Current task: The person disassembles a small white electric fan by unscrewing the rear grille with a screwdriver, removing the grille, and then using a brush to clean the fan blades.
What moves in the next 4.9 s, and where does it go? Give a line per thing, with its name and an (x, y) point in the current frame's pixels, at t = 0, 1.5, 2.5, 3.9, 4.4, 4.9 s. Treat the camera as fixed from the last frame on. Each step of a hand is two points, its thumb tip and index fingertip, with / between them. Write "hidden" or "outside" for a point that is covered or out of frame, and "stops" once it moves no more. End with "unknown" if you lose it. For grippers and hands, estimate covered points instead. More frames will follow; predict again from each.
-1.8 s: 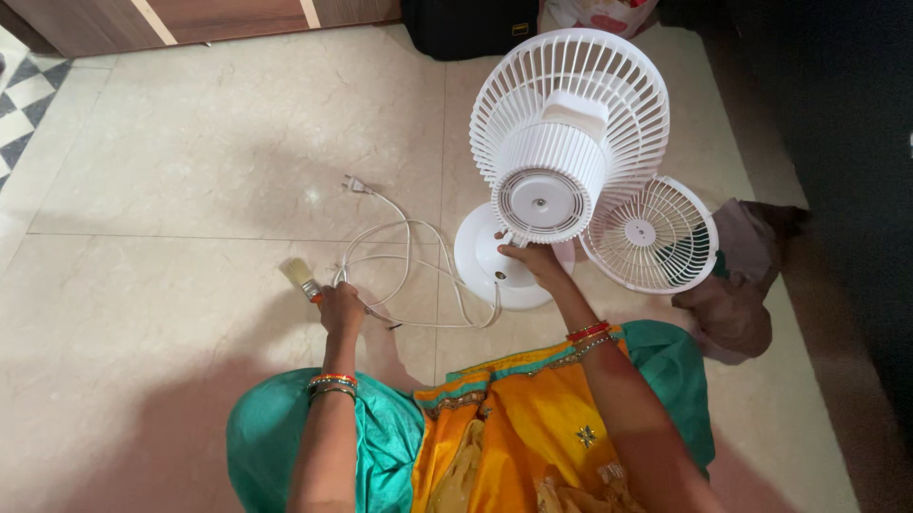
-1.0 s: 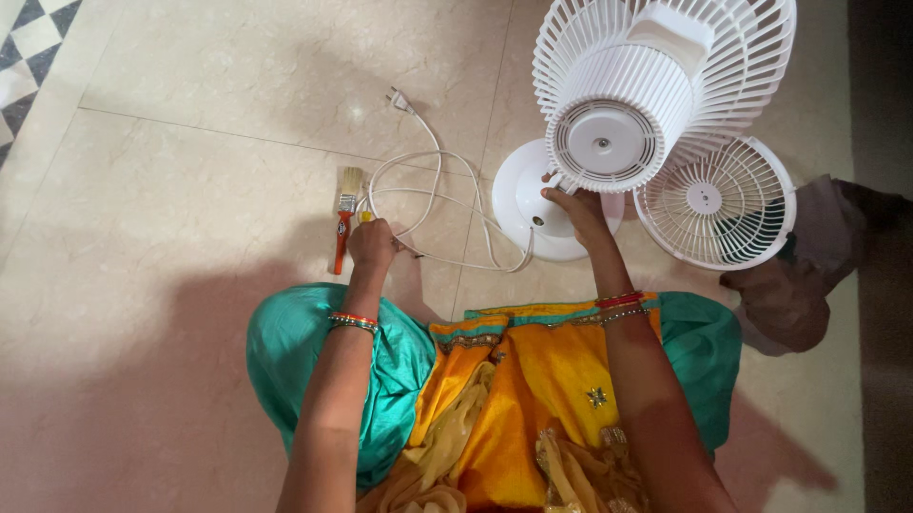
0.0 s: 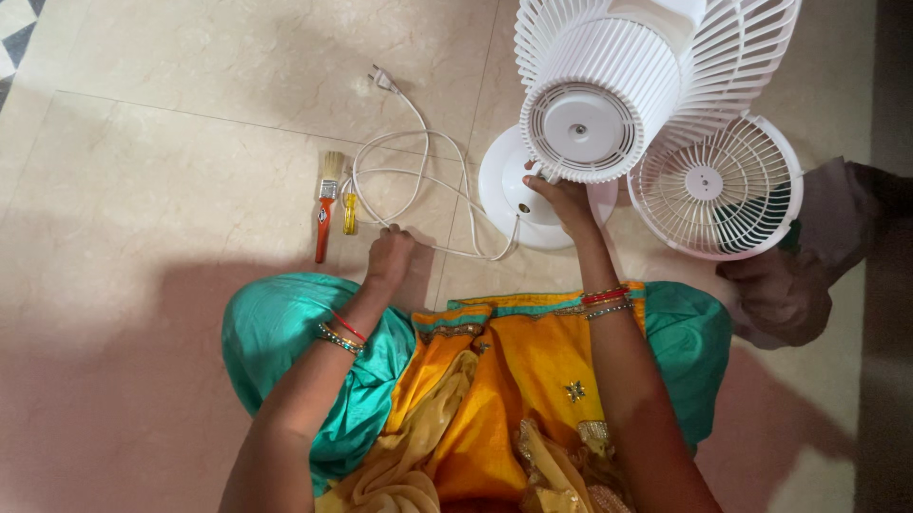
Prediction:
white electric table fan: (606, 107) (608, 101) (594, 128) (495, 131) (491, 126) (469, 110)
left hand: (399, 245)/(399, 242) (561, 184)/(540, 140) (540, 174)/(524, 160) (508, 203)/(504, 200) (502, 172)/(498, 159) (489, 158)/(483, 143)
right hand: (527, 184)/(530, 169) (564, 197)/(581, 168) (601, 193)/(608, 187) (654, 170)/(698, 133) (647, 169)/(690, 148) (478, 231)/(493, 185)

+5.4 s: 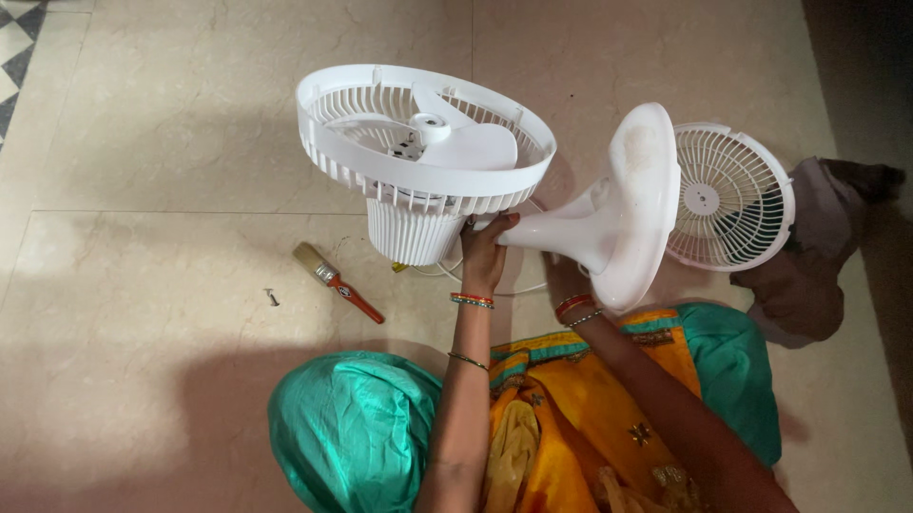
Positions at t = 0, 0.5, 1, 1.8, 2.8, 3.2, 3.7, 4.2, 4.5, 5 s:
white electric table fan: (471, 178) (524, 179) (504, 184) (486, 184) (484, 193) stops
paintbrush with orange handle: (338, 284) (338, 284) (338, 284) (338, 284) (338, 284) (338, 284) (338, 284) (329, 287) (349, 264) (348, 233)
small yellow screwdriver: (404, 266) (427, 250) (504, 280) (504, 280) (527, 293) (535, 296) (527, 325) (493, 338) stops
left hand: (511, 221)/(497, 205) (547, 247)/(542, 223) (543, 228)/(533, 212) (528, 222)/(534, 206) (523, 311)/(524, 295) (520, 319)/(536, 289) (520, 330)/(512, 319) (361, 302)/(343, 289) (342, 285)/(342, 268) (346, 230)/(343, 243)
right hand: (546, 260)/(548, 238) (466, 282)/(471, 259) (530, 319)/(520, 300) (531, 208)/(510, 181) (560, 253)/(544, 247) (580, 268)/(581, 250) (562, 278)/(558, 259) (555, 273)/(564, 271) (566, 263)/(570, 264) (564, 261)/(568, 262)

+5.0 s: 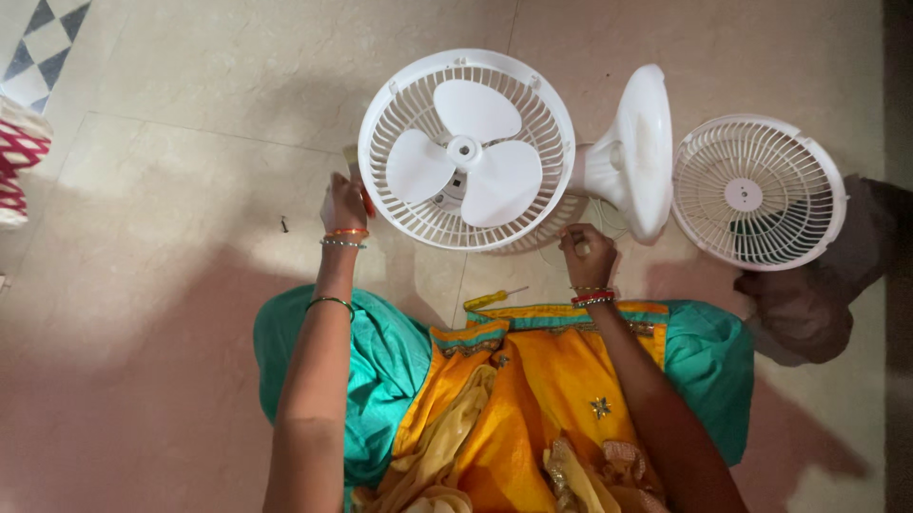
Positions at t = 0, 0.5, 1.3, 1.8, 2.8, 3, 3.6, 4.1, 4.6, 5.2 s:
paintbrush with orange handle: (359, 182) (266, 181) (303, 181) (367, 117) (407, 99) (392, 99) (385, 109) (371, 127) (358, 126) (367, 128)
left hand: (357, 177)/(353, 191) (279, 172)/(273, 176) (286, 178)/(288, 180) (321, 75)/(340, 89) (400, 79)/(402, 84) (394, 79)/(392, 87) (393, 92)/(391, 101) (348, 92)/(357, 99) (329, 95)/(339, 102) (337, 92)/(343, 97)
right hand: (563, 231)/(567, 233) (566, 237)/(567, 236) (572, 217)/(578, 212) (452, 243)/(458, 214) (459, 204)/(479, 157) (459, 200)/(478, 153) (469, 189)/(475, 157) (473, 185)/(480, 160) (468, 190)/(480, 157) (452, 211)/(480, 154)

